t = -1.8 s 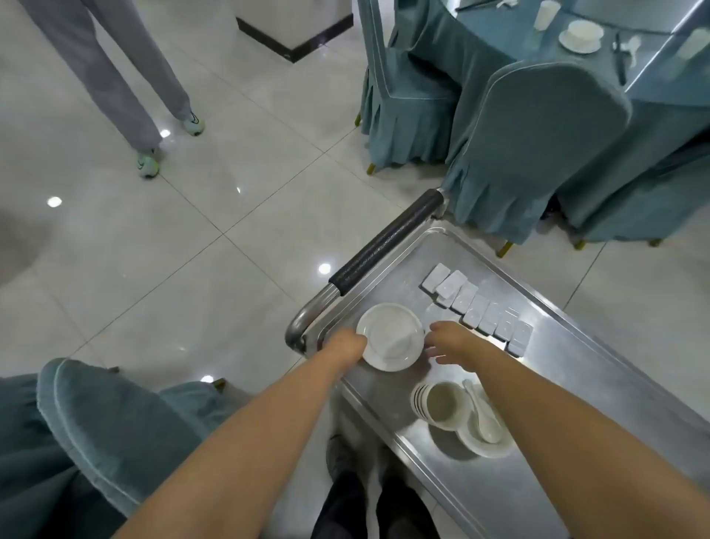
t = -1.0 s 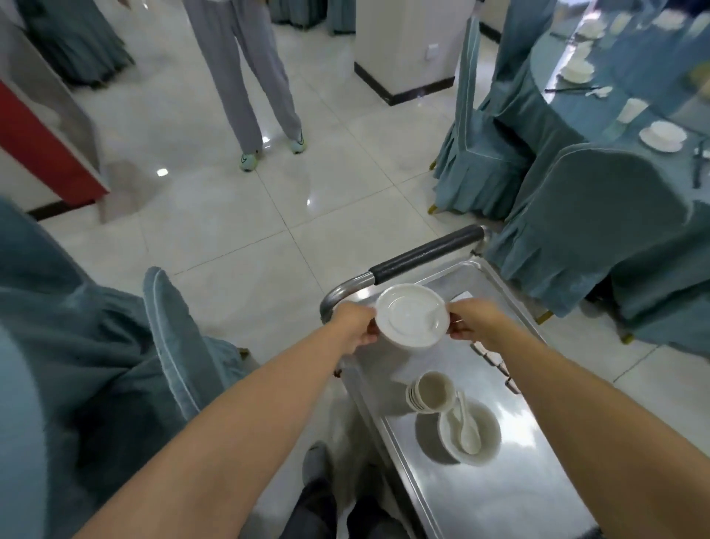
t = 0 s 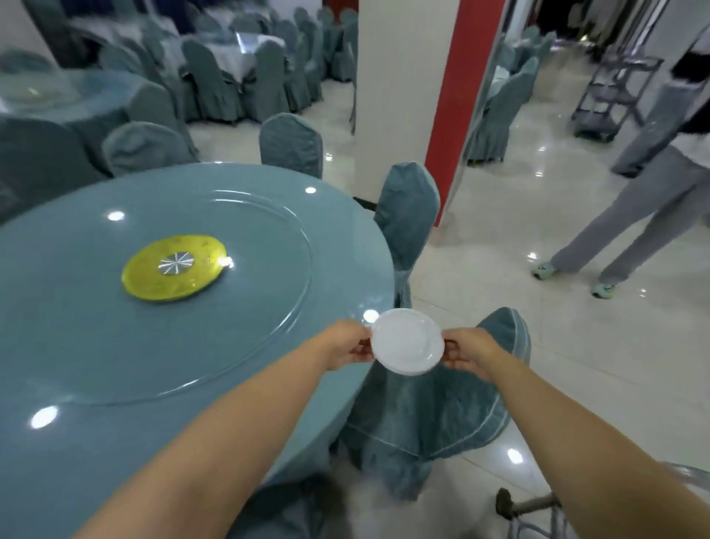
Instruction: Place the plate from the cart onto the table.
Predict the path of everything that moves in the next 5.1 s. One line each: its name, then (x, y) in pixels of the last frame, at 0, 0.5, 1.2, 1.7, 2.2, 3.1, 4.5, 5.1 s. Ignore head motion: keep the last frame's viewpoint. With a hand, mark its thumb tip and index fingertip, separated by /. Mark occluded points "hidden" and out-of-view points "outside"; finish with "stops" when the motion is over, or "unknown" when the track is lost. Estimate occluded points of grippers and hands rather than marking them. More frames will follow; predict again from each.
small white plate: (407, 341) (312, 334) (273, 313) (244, 322) (226, 333) (219, 335) stops
left hand: (371, 336)/(375, 337) (284, 340)/(284, 339) (252, 318)/(253, 316) (213, 326)/(214, 325) (192, 333)/(196, 330) (201, 339)/(201, 345) (427, 306)/(429, 306) (670, 397)/(664, 402)
right hand: (439, 339)/(436, 343) (338, 317)/(338, 319) (295, 286)/(295, 288) (260, 297)/(257, 298) (245, 313)/(241, 316) (266, 303)/(264, 303) (475, 316)/(472, 315) outside

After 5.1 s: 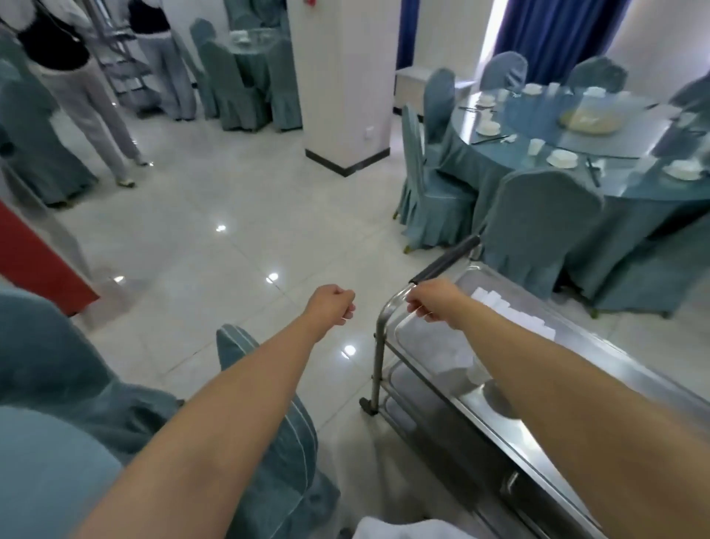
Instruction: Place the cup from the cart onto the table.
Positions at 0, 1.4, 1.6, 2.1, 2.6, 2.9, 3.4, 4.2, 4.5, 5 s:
stack of white cups: (479, 370) (499, 355) (497, 356) (448, 332) (245, 368) (95, 492) outside outside outside outside
left hand: (349, 297)/(350, 303) (494, 327)/(491, 354) (489, 330)/(492, 356) (437, 311)/(446, 333) (213, 343)/(248, 368) (44, 485)/(107, 482) outside unknown
right hand: (413, 300)/(410, 306) (507, 330)/(496, 356) (505, 332)/(495, 359) (447, 310)/(445, 336) (235, 336)/(254, 365) (71, 469)/(108, 481) outside outside outside outside

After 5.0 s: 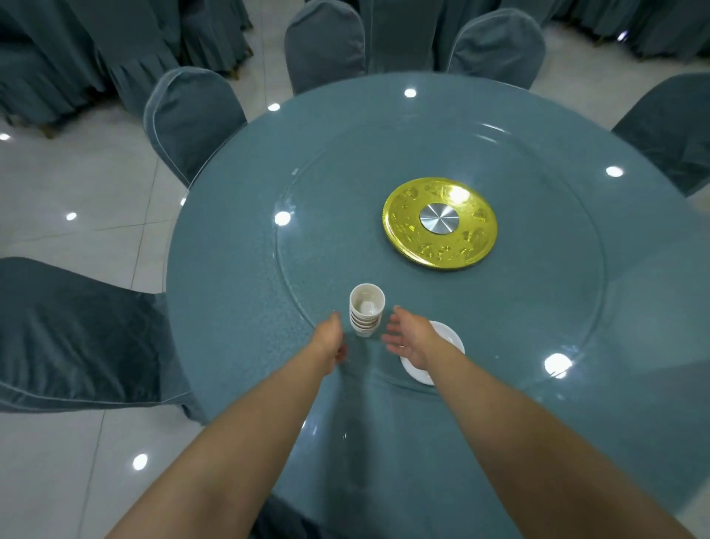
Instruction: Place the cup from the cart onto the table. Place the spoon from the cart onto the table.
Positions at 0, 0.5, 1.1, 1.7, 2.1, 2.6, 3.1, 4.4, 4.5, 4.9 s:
left hand: (339, 312)/(350, 326) (496, 423)/(498, 431) outside unknown
right hand: (393, 310)/(386, 321) (551, 435)/(546, 444) outside unknown

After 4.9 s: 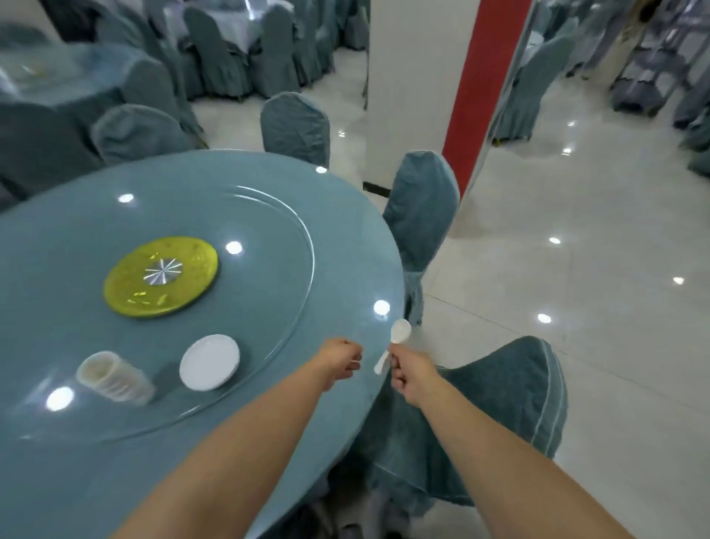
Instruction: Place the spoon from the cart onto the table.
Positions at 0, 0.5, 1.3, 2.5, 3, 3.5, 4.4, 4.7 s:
pair of white soup spoons: (394, 343) (325, 325) (289, 311) (239, 338) (232, 336) (237, 332) stops
left hand: (360, 354)/(359, 352) (282, 342)/(288, 343) (268, 348)/(271, 329) (184, 394)/(190, 390) (176, 395)/(177, 398) (183, 388)/(188, 391) (417, 327)/(415, 334) (547, 349)/(544, 363)
right hand: (386, 349)/(389, 356) (326, 334)/(333, 337) (289, 315)/(296, 324) (243, 337)/(252, 347) (244, 340)/(247, 343) (245, 331)/(257, 332) (460, 325)/(465, 331) (597, 370)/(603, 383)

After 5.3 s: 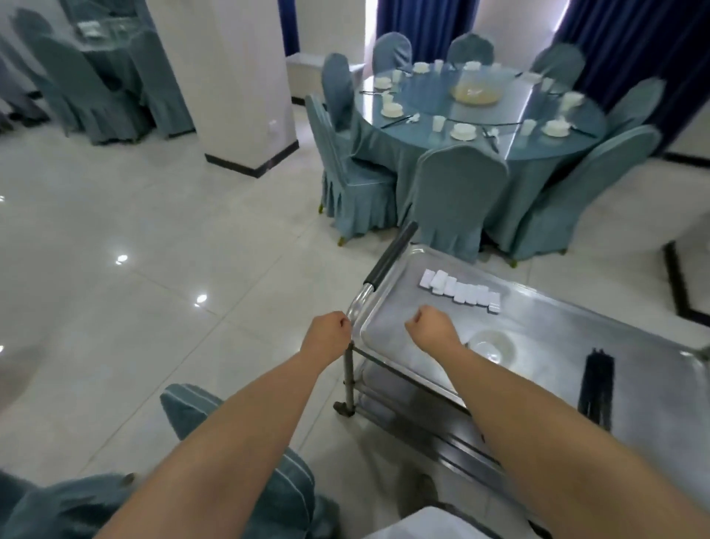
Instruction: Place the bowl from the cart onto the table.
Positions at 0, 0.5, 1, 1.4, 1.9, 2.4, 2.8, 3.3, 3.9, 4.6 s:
white bowl: (489, 350) (489, 350) (499, 343) (490, 326) (375, 330) (113, 524) outside hidden hidden hidden
left hand: (342, 322)/(346, 333) (433, 318)/(429, 329) (474, 344)/(471, 352) (462, 333)/(462, 335) (343, 337)/(344, 341) (98, 523)/(109, 522) outside outside outside outside
right hand: (412, 321)/(416, 323) (508, 337)/(510, 343) (515, 344)/(515, 348) (504, 326)/(500, 336) (389, 321)/(392, 332) (172, 442)/(180, 459) outside outside outside outside

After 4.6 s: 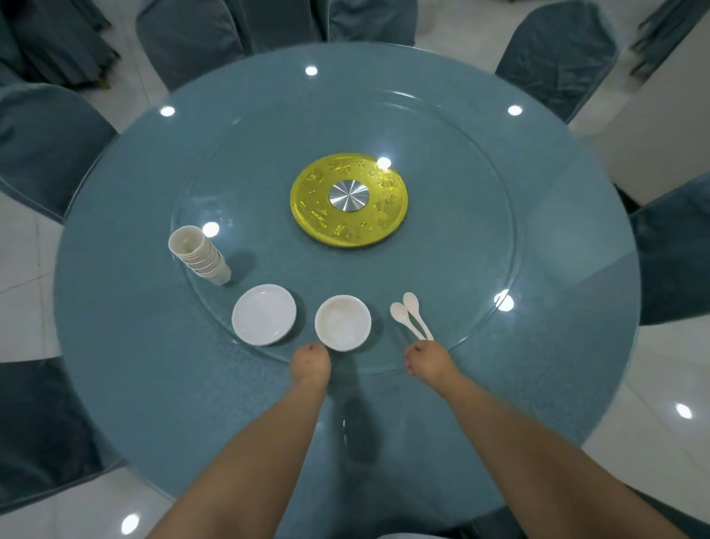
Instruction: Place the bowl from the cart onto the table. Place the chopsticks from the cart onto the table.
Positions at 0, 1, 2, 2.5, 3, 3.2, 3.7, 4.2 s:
left hand: (314, 350)/(319, 354) (327, 377)/(322, 367) (402, 372)/(398, 368) (683, 505)/(655, 490) outside outside unknown
right hand: (413, 354)/(407, 359) (430, 367)/(431, 380) (509, 391)/(503, 403) outside outside outside unknown

